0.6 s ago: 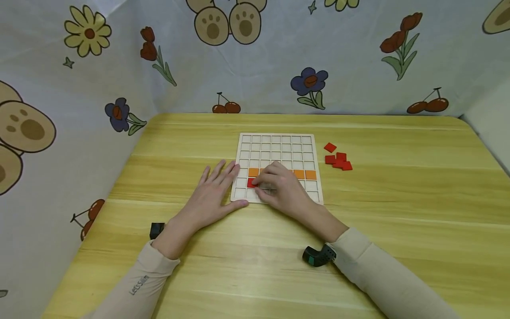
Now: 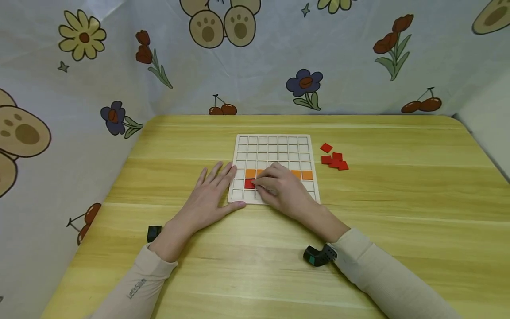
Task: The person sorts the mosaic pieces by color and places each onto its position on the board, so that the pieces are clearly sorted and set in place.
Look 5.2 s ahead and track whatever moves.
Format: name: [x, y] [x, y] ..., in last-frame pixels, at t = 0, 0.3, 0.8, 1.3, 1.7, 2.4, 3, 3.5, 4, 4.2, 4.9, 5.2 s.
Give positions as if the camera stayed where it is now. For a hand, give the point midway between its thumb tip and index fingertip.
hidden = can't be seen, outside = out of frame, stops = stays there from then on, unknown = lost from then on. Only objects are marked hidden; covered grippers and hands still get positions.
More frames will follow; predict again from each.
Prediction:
red square tile: [326, 159] [326, 159] [326, 160] [326, 160] [324, 160] [301, 165] [269, 178] [261, 184] stops
right hand: [259, 186] [276, 177] [325, 158] [330, 159] [328, 159] [304, 167] [270, 181] [264, 186] [265, 188] [270, 184] [321, 151] [332, 147]

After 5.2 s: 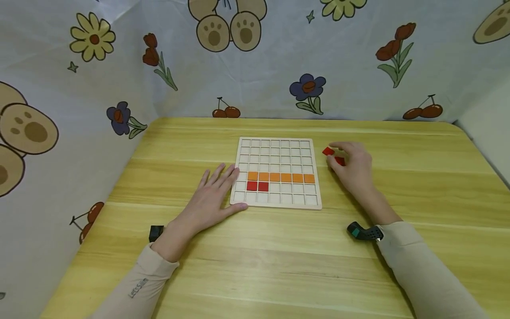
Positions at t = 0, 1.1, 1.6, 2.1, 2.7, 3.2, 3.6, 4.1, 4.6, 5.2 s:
red square tile: [328, 152] [323, 155] [306, 161] [281, 179] [275, 186] stops
right hand: [334, 151] [331, 155] [312, 162] [287, 182] [282, 190] [283, 190] [302, 170] [339, 163] [338, 167] [338, 167]

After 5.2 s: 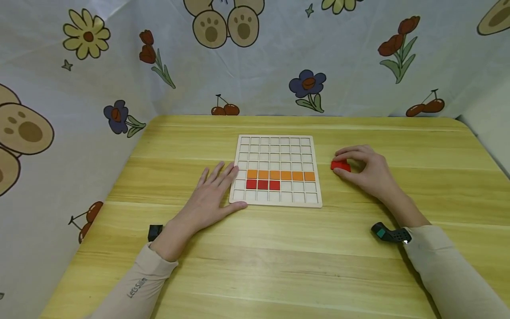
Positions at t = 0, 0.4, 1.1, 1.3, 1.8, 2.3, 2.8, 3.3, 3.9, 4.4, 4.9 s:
red square tile: [335, 165] [336, 166] [312, 172] [306, 177] [291, 187] [291, 186] [286, 185] stops
right hand: [339, 166] [338, 167] [315, 175] [307, 179] [294, 189] [293, 189] [293, 190] [312, 173] [338, 159] stops

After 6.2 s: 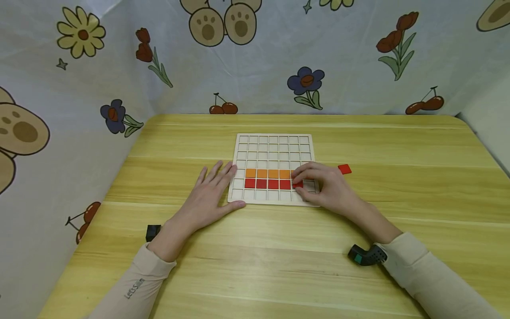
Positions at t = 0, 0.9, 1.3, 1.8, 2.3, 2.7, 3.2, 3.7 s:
red square tile: [344, 169] [344, 169] [344, 169] [344, 169] [316, 181] [311, 185] stops
right hand: [299, 188] [315, 172] [348, 162] [345, 164] [317, 181] [313, 186] [313, 190] [328, 179]

